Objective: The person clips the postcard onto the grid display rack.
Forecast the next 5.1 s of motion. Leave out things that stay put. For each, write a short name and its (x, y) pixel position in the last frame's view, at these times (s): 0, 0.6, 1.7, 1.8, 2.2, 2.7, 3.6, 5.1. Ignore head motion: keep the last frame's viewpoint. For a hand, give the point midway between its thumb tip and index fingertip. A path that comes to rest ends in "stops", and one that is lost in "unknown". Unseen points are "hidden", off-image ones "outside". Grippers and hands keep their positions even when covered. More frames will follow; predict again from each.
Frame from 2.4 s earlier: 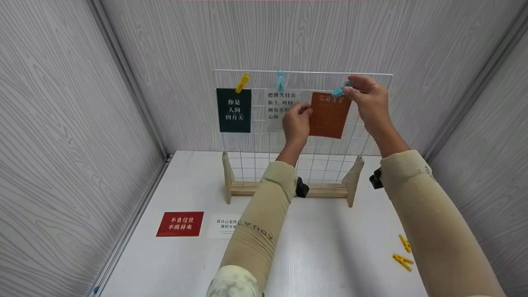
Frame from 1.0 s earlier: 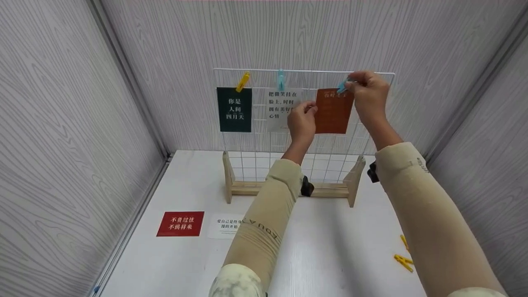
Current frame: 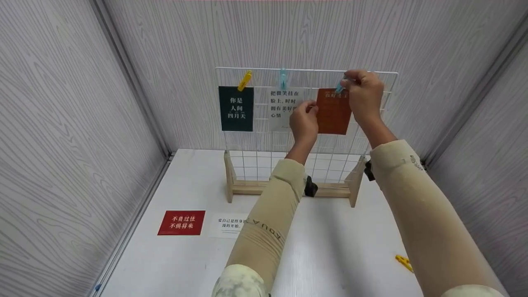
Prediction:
left hand: (314, 102) (313, 102) (312, 101) (313, 102) (310, 103) (307, 107) (283, 145) (225, 203)
right hand: (339, 73) (339, 72) (339, 71) (339, 72) (342, 73) (354, 85) (347, 138) (373, 222)

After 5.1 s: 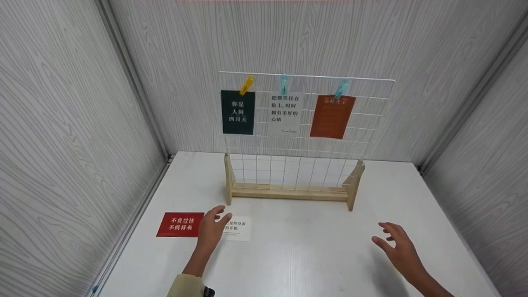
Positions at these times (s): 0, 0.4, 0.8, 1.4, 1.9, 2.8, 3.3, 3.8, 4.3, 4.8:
left hand: (224, 206) (221, 210) (218, 212) (216, 214) (217, 214) (218, 214) (219, 213) (219, 214) stops
right hand: (370, 225) (379, 239) (387, 248) (392, 255) (396, 258) stops

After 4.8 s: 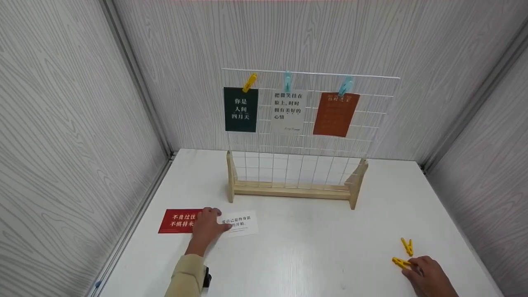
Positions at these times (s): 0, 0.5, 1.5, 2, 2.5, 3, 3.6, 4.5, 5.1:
white landscape postcard with two lines of text: (235, 224) (235, 223) (237, 221) (239, 224) (243, 223) (244, 220) (246, 220) (256, 218) (267, 206)
yellow clothespin: (401, 262) (401, 262) (400, 263) (400, 261) (399, 260) (394, 254) (376, 248) (342, 232) (326, 207)
left hand: (223, 215) (224, 215) (224, 213) (224, 207) (225, 206) (227, 206) (228, 205) (237, 203) (243, 195)
right hand: (400, 259) (400, 259) (399, 259) (400, 257) (398, 251) (390, 247) (372, 240) (338, 223) (323, 200)

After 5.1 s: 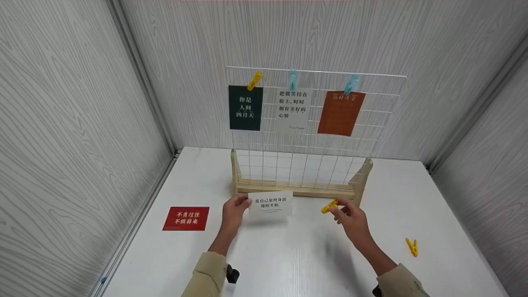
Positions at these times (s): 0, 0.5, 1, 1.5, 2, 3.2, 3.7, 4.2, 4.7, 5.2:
white landscape postcard with two lines of text: (271, 205) (271, 199) (272, 189) (273, 177) (272, 168) (268, 166) stops
yellow clothespin: (330, 206) (313, 192) (297, 180) (288, 173) (284, 165) (270, 154) stops
left hand: (247, 193) (248, 185) (250, 177) (251, 165) (250, 157) (247, 155) stops
right hand: (327, 199) (310, 185) (295, 174) (286, 167) (281, 158) (269, 147) stops

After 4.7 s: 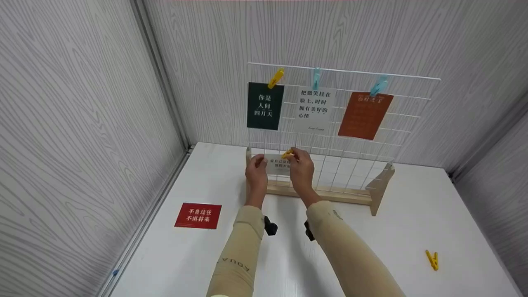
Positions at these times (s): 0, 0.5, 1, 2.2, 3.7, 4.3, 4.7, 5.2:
left hand: (262, 154) (261, 154) (262, 153) (260, 153) (245, 179) (215, 191) (198, 196) (189, 203)
right hand: (285, 149) (285, 148) (286, 147) (295, 153) (351, 192) (380, 209) (398, 221) (420, 234)

